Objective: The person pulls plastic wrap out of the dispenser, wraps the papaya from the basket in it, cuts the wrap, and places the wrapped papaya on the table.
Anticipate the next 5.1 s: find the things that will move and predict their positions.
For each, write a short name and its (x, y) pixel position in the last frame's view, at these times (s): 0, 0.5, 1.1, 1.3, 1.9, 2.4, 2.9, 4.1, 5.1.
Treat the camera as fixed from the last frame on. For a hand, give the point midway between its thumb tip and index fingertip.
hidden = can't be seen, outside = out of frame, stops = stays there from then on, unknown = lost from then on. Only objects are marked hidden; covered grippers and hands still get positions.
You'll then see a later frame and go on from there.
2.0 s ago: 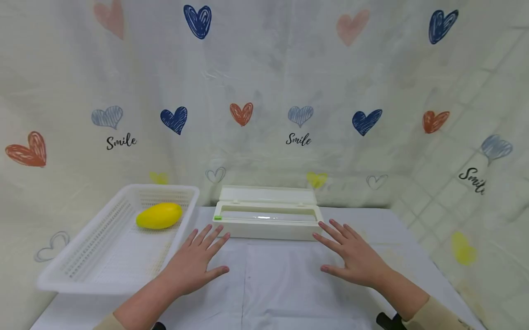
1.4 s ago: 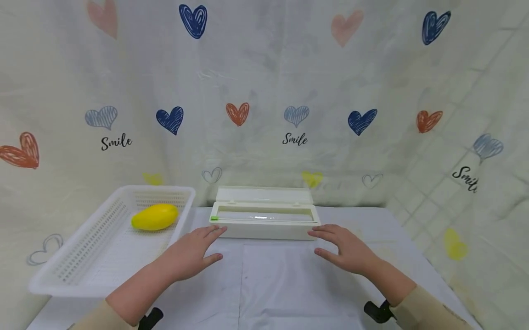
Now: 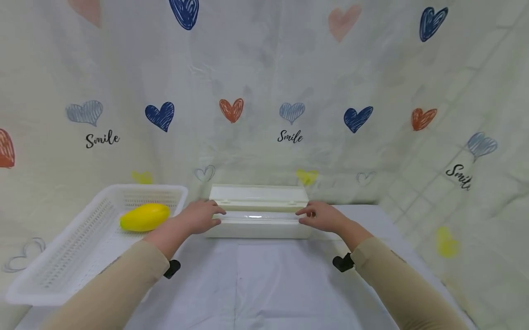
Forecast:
left hand: (229, 219) (231, 221) (231, 217) (232, 215) (233, 212) (231, 213) (229, 215) (229, 208) (227, 201)
right hand: (305, 219) (305, 220) (304, 219) (304, 216) (304, 217) (301, 216) (301, 215) (302, 208) (307, 200)

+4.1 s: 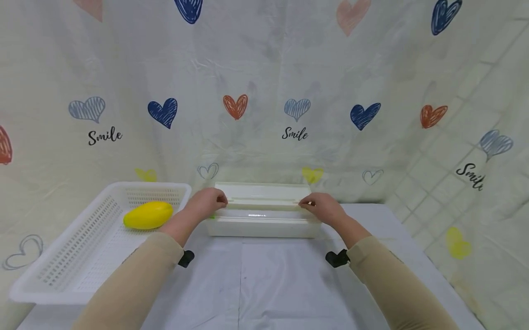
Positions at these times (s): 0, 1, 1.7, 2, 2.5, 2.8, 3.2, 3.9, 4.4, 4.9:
clear plastic wrap: (263, 210) (263, 206) (265, 203) (265, 203) (265, 199) (265, 198) (266, 196) (267, 190) (267, 187) (268, 184)
left hand: (232, 206) (230, 199) (229, 194) (228, 195) (228, 189) (228, 186) (227, 182) (227, 172) (225, 164) (224, 158)
right hand: (307, 207) (312, 199) (316, 195) (317, 193) (318, 187) (320, 184) (322, 181) (326, 172) (329, 164) (334, 158)

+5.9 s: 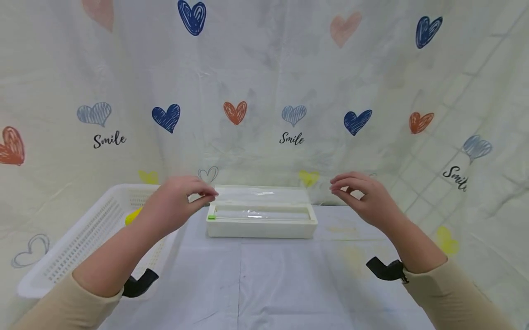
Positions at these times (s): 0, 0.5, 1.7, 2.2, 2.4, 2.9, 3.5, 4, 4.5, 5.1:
clear plastic wrap: (268, 203) (267, 240) (263, 264) stops
left hand: (220, 201) (218, 265) (221, 312) (222, 314) (221, 319) (219, 322) (217, 329) (211, 319) (197, 269) (168, 205)
right hand: (341, 193) (342, 256) (322, 313) (316, 304) (317, 306) (319, 311) (323, 313) (323, 313) (320, 280) (325, 227)

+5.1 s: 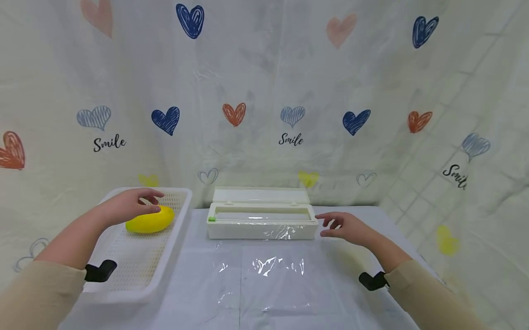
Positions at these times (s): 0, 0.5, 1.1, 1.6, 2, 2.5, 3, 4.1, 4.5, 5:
yellow papaya: (151, 220) (151, 220) (153, 219) (153, 220) (150, 222) (155, 212) (168, 203) (259, 244) (268, 252) (267, 254)
left hand: (168, 207) (157, 208) (162, 215) (163, 217) (163, 218) (165, 208) (179, 201) (268, 244) (276, 253) (276, 254)
right hand: (325, 228) (320, 216) stops

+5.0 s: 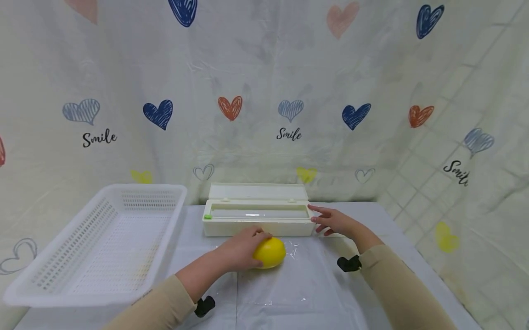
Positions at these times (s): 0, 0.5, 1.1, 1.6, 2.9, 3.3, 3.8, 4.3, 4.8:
clear plastic wrap: (262, 272) (262, 272) (262, 272) (262, 272) (260, 266) (261, 252) (262, 245) (262, 240) (263, 240)
left hand: (274, 253) (273, 251) (259, 257) (228, 298) (220, 292) (223, 273) (228, 252) (230, 246) (234, 249)
right hand: (316, 214) (318, 212) (322, 225) (314, 280) (314, 298) (316, 273) (313, 250) (310, 240) (303, 244)

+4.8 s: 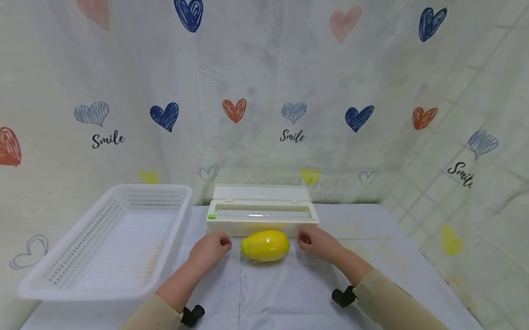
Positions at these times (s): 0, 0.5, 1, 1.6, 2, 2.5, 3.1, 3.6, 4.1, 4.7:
yellow papaya: (265, 246) (265, 246) (265, 246) (265, 247) (265, 244) (264, 242) (264, 240) (268, 240) (268, 237) (268, 234)
left hand: (237, 249) (235, 242) (254, 247) (267, 253) (268, 250) (268, 247) (268, 246) (273, 243) (273, 240) (273, 233)
right hand: (306, 244) (307, 245) (314, 235) (282, 254) (279, 252) (278, 247) (278, 242) (280, 238) (284, 227) (279, 239)

